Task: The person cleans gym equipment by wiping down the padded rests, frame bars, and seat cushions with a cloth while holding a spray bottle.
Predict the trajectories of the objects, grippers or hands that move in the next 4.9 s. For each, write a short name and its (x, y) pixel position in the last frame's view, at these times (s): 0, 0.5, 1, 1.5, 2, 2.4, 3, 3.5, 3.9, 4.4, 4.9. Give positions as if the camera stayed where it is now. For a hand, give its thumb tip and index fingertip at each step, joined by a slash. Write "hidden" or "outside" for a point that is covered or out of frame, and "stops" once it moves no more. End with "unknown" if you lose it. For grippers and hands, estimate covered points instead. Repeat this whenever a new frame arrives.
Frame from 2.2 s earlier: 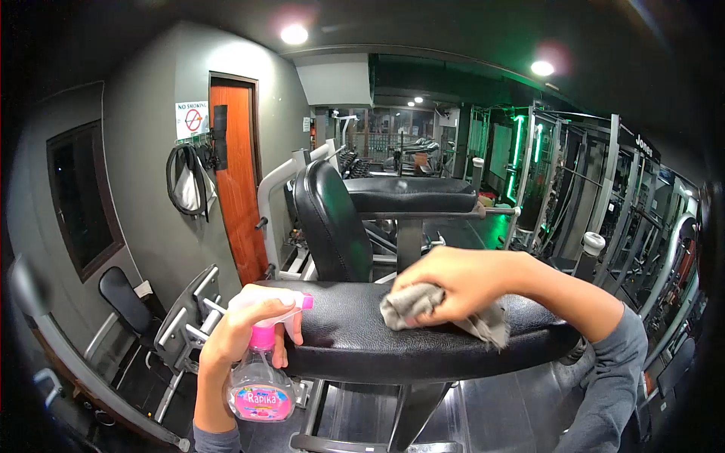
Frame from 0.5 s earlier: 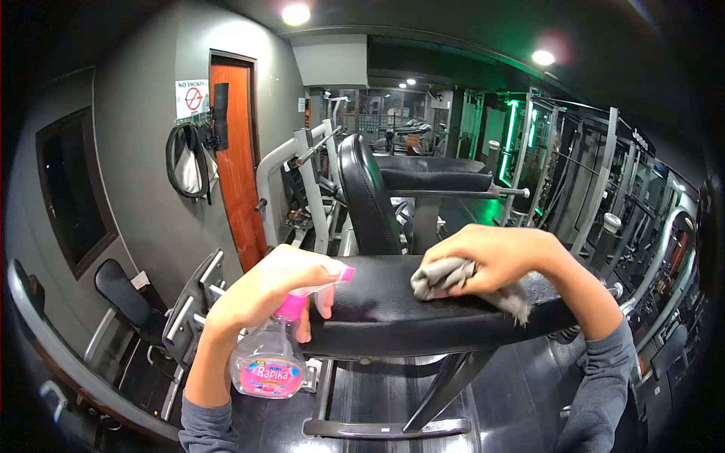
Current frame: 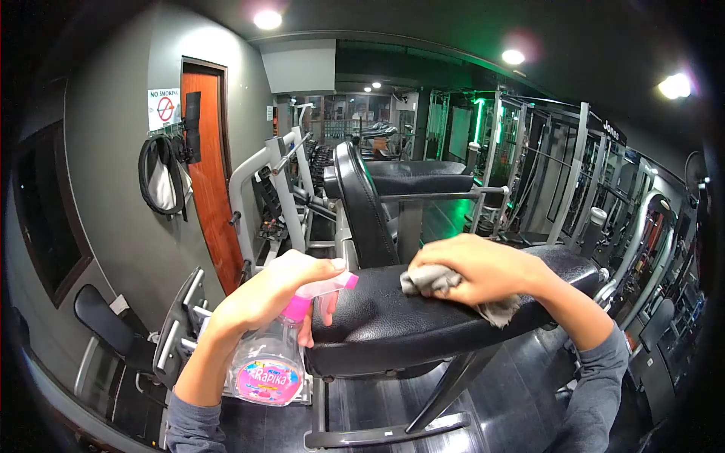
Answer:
clear spray bottle with pink nozzle: (275, 345) (257, 360) (246, 364) (239, 367) (236, 370) (230, 371) (226, 383) (257, 408) (338, 443) (481, 449) (505, 438)
grey cleaning cloth: (438, 282) (400, 281) (378, 275) (351, 276) (340, 266) (338, 280) (384, 315) (386, 327) (526, 324) (529, 421) outside
left hand: (338, 260)/(333, 307) (298, 284)/(308, 321) (271, 289)/(291, 316) (258, 294)/(284, 320) (249, 297)/(277, 323) (239, 301)/(262, 332) (233, 313)/(260, 341) (267, 342)/(300, 361) (361, 381)/(378, 392) (506, 421)/(495, 433) (521, 430)/(513, 438)
right hand: (442, 298)/(416, 281) (411, 295)/(382, 280) (381, 287)/(360, 273) (359, 291)/(334, 277) (339, 277)/(328, 268) (341, 291)/(323, 280) (389, 331)/(353, 311) (393, 342)/(357, 325) (525, 342)/(511, 320) (523, 417)/(522, 411) outside

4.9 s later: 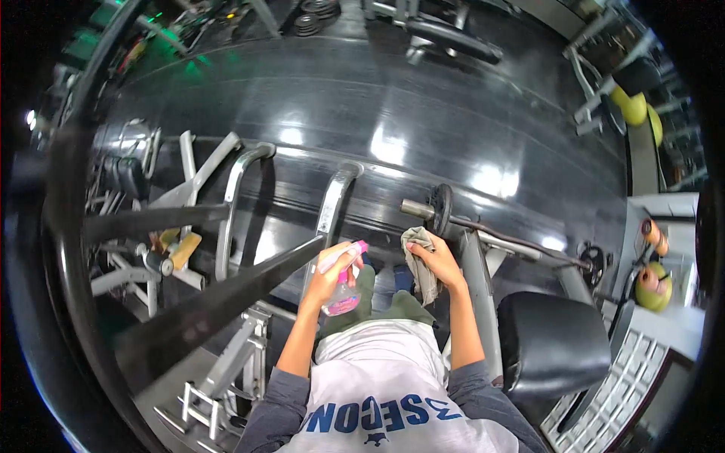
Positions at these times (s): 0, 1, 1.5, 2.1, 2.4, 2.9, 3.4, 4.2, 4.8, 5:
clear spray bottle with pink nozzle: (341, 285) (313, 79) (290, 34) (206, 38) (195, 45) outside hidden (99, 59) (125, 74) (119, 75)
grey cleaning cloth: (419, 260) (373, 68) (320, 13) (217, 28) (193, 54) (167, 45) (96, 39) hidden hidden (42, 194)
left hand: (351, 252)/(358, 262) (310, 56)/(319, 69) (274, 23)/(286, 27) (185, 41)/(196, 41) (171, 58)/(182, 56) outside unknown
right hand: (408, 247)/(407, 240) (365, 60)/(365, 61) (309, 11)/(304, 13) (207, 31)/(206, 38) (178, 57)/(183, 70) (159, 48)/(153, 62) (92, 35)/(76, 54) unknown

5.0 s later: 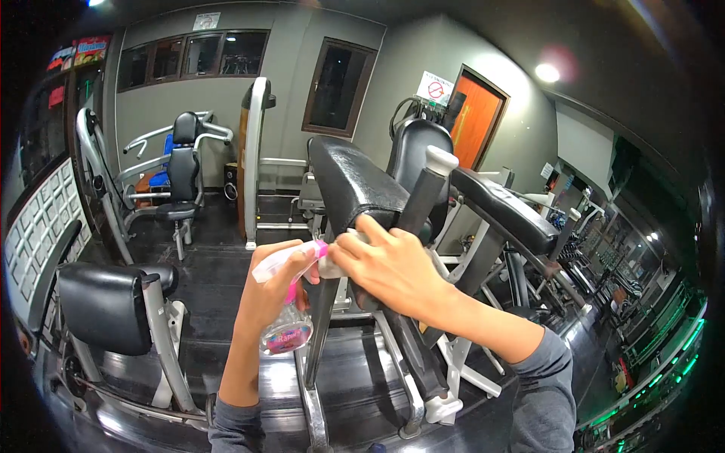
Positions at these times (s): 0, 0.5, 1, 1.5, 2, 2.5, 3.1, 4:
clear spray bottle with pink nozzle: (287, 316) (275, 334) (298, 352) (327, 340) (329, 313) (304, 310) (320, 286) (350, 233)
grey cleaning cloth: (332, 264) (373, 286) (413, 286) (442, 243) (445, 199) (404, 209) (414, 261) (469, 164)
left hand: (308, 250)/(318, 265) (292, 267)/(300, 292) (324, 288)/(331, 306) (358, 266)/(362, 279) (351, 239)/(355, 254) (323, 239)/(334, 255) (349, 207)/(356, 241) (385, 156)/(385, 195)
right hand: (358, 266)/(348, 252) (404, 289)/(373, 270) (429, 305)/(406, 280) (431, 245)/(439, 218) (452, 211)/(438, 189) (424, 227)/(405, 209) (420, 264)/(423, 242) (464, 178)/(448, 150)

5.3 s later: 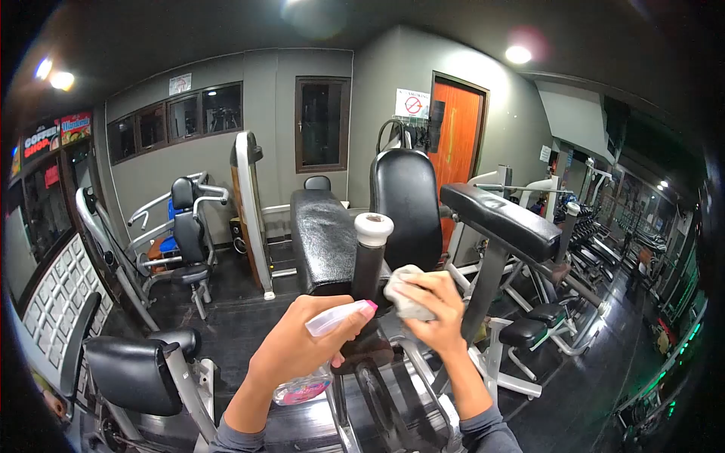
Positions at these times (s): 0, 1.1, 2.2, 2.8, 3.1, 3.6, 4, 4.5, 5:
clear spray bottle with pink nozzle: (304, 379) (317, 378) (329, 394) (328, 391) (316, 393) (269, 402) (265, 394) (274, 392) (278, 396)
grey cleaning cloth: (406, 293) (396, 338) (388, 354) (383, 358) (393, 379) (354, 357) (331, 371) (319, 363) (353, 404)
left hand: (369, 309)/(358, 333) (311, 302)/(334, 339) (298, 325)/(321, 344) (299, 330)/(324, 347) (298, 333)/(324, 351) (260, 347)/(286, 367) (256, 343)/(280, 360) (266, 340)/(290, 358) (276, 348)/(297, 366)
right hand: (404, 312)/(395, 284) (391, 353)/(386, 332) (391, 349)/(378, 335) (381, 382)/(378, 363) (391, 393)/(385, 376) (370, 377)/(342, 369) (350, 398)/(355, 390) (334, 361)/(327, 355) (377, 409)/(353, 403)

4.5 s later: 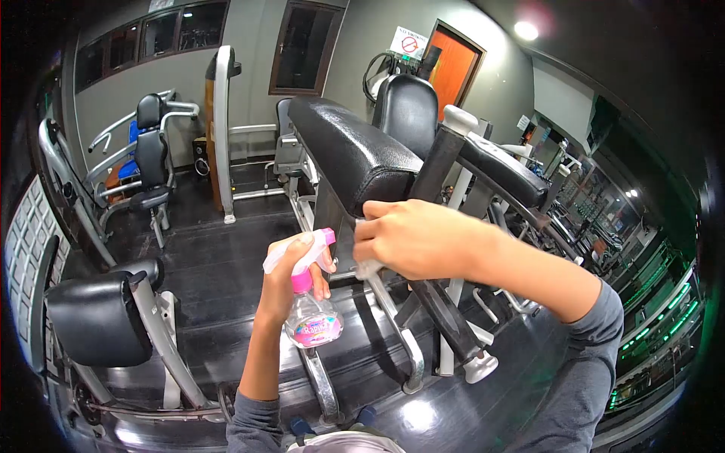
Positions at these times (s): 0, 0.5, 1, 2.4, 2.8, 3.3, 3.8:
clear spray bottle with pink nozzle: (309, 306) (315, 311) (335, 321) (385, 341) (407, 356) (417, 368) (408, 373)
grey cleaning cloth: (367, 263) (416, 307) (429, 273) (463, 368) (472, 345) (435, 410) (457, 362)
left hand: (304, 236)/(327, 260) (317, 245)/(335, 270) (350, 265)/(362, 286) (402, 267)/(417, 274) (439, 296)/(448, 304) (453, 304)/(457, 316) (446, 296)/(454, 306)
right hand: (387, 259)/(377, 253) (443, 309)/(417, 304) (446, 292)/(418, 277) (474, 369)/(454, 363) (485, 366)/(472, 343) (443, 401)/(439, 386) (460, 389)/(458, 387)

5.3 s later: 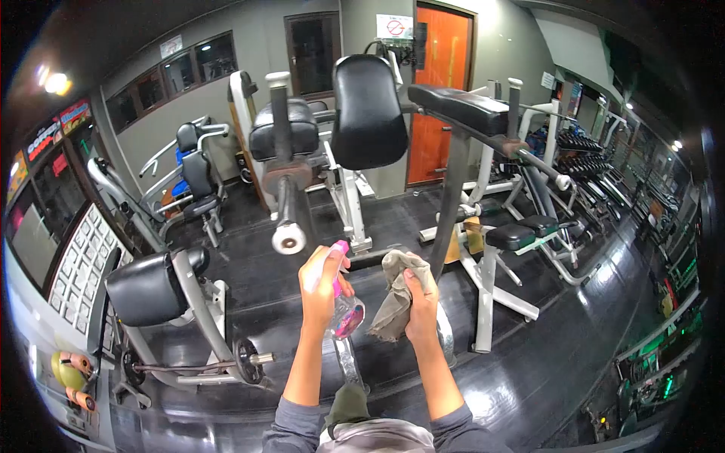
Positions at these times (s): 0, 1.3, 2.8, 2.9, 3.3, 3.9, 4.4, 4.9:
clear spray bottle with pink nozzle: (343, 301) (343, 160) (352, 132) (351, 130) (345, 129) (339, 126) stops
grey cleaning cloth: (397, 294) (351, 154) (317, 111) (313, 115) (310, 120) (310, 115) stops
left hand: (333, 250)/(345, 260) (331, 139)/(330, 152) (347, 115)/(334, 135) (344, 113)/(332, 133) (335, 112)/(326, 128) (328, 110)/(321, 125) (328, 107)/(322, 120) (327, 115)/(323, 124)
right hand: (405, 271)/(402, 255) (348, 157)/(348, 145) (318, 122)/(314, 109) (319, 126)/(316, 113) (317, 133)/(313, 116) (315, 126)/(311, 112) (312, 120)/(310, 103) (313, 120)/(310, 105)

